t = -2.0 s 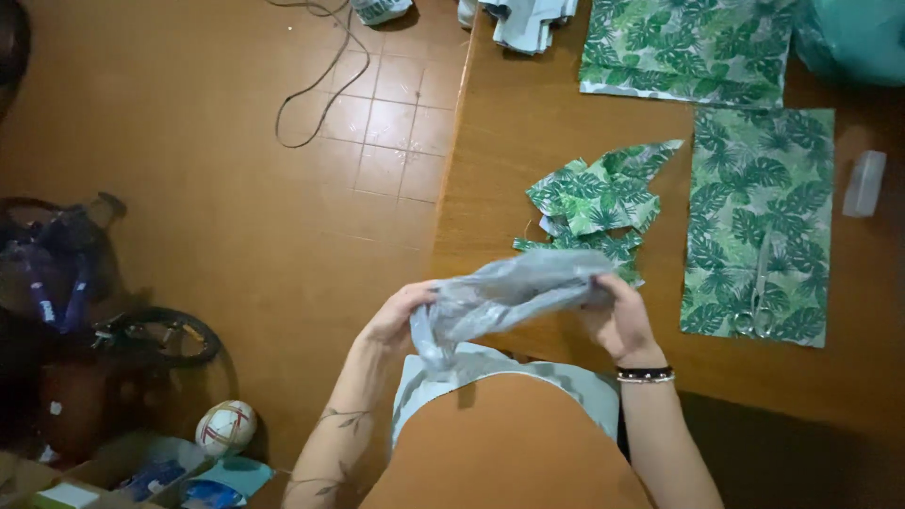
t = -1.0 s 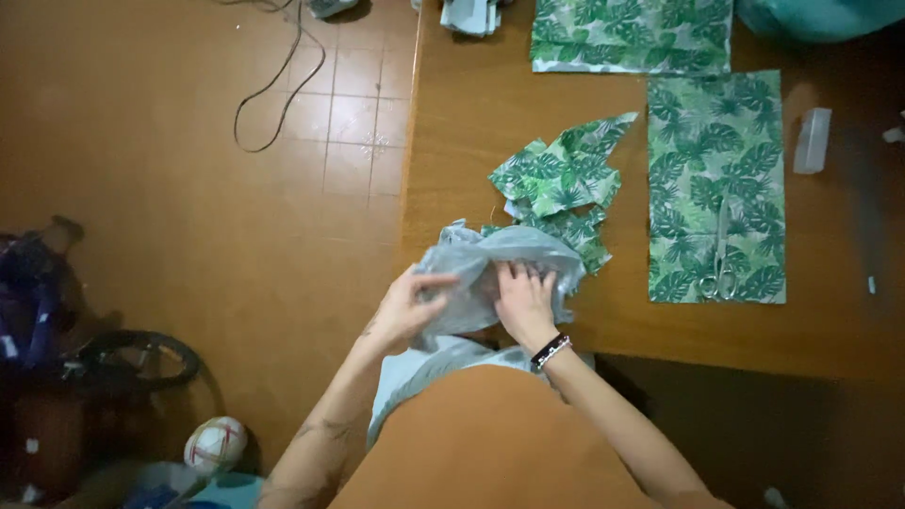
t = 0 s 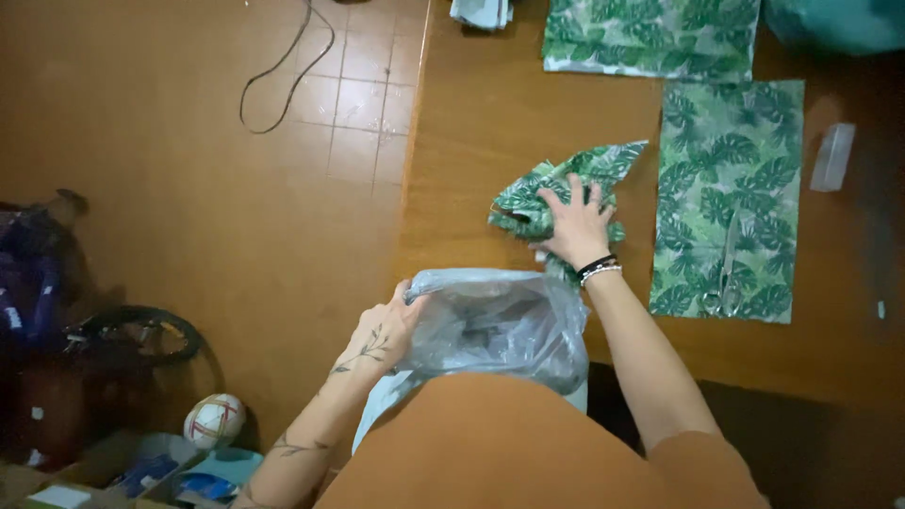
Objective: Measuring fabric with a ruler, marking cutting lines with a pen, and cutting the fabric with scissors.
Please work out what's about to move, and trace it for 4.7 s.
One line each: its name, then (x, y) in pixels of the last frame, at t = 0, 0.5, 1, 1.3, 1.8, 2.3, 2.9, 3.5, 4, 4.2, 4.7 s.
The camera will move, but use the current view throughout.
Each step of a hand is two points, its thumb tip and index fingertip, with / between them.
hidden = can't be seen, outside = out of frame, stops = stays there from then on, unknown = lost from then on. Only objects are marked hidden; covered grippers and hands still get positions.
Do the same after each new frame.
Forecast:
grey plastic bag: (495, 325) (525, 323) (515, 303) (542, 332) (532, 332) (524, 326) (522, 334) (526, 288) (547, 261) (591, 288) (603, 418)
bunch of leaf-print fabric scraps: (559, 205) (574, 220) (480, 330) (493, 334) (526, 346) (516, 328) (519, 335) (536, 286) (523, 261) hidden hidden
tiny leaf-print fabric strip: hidden hidden (525, 246) (525, 246) (520, 268) (515, 292) hidden hidden hidden hidden hidden
left hand: (400, 331)/(425, 306) (442, 317)/(466, 277) (444, 316)/(467, 257) (451, 367)/(474, 370) (464, 353)/(487, 359) (469, 316)/(486, 284) (457, 342)/(482, 326) (383, 245)/(420, 225) (410, 257)/(410, 181) (485, 339)/(511, 245) (590, 345)/(606, 342)
right hand: (537, 251)/(540, 194) (566, 222)/(585, 202) (498, 329)/(486, 317) (506, 361)/(497, 352) (497, 277)/(517, 229) (514, 309)/(510, 299) (538, 255)/(554, 230) (645, 282)/(676, 250) (670, 236)/(692, 203) (534, 352)/(599, 188) (718, 395)/(678, 324)

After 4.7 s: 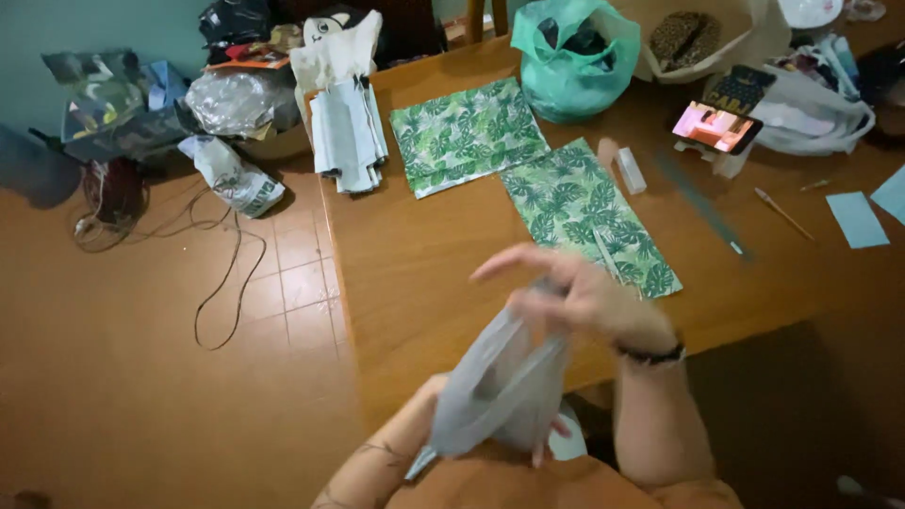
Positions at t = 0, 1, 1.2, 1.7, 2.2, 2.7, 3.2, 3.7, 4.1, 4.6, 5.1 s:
grey plastic bag: (498, 382) (434, 295) (411, 292) (487, 383) (471, 307) (512, 186) (479, 27) (489, 41) stops
left hand: (491, 348)/(516, 349) (433, 277)/(442, 277) (442, 303)/(433, 309) (499, 353)/(499, 353) (475, 276)/(459, 262) (481, 196)/(469, 185) (490, 175)/(467, 153) (469, 180)/(457, 160) (467, 176)/(459, 164) (453, 162)/(452, 159) (473, 172)/(462, 160)
right hand: (510, 309)/(477, 284) (534, 313)/(523, 309) (464, 367)/(453, 348) (503, 333)/(467, 308) (474, 294)/(475, 266) (526, 200)/(508, 173) (473, 41)/(468, 34) (519, 117)/(524, 107) (535, 145)/(546, 138) (547, 114)/(543, 117) (540, 138)/(544, 132)

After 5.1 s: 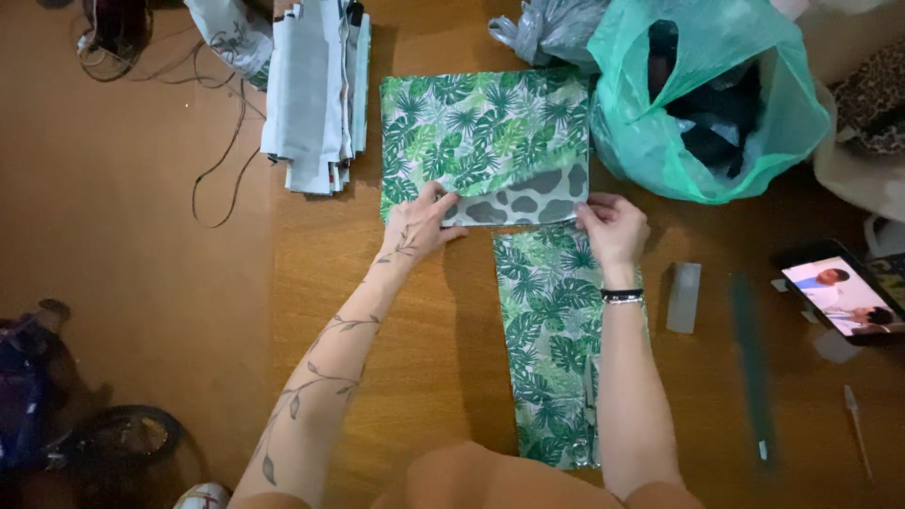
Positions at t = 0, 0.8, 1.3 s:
left hand: (462, 229)/(453, 205) (448, 211)/(445, 207) (459, 220)/(449, 193)
right hand: (579, 206)/(590, 196) (579, 182)/(586, 178) (607, 167)/(599, 187)

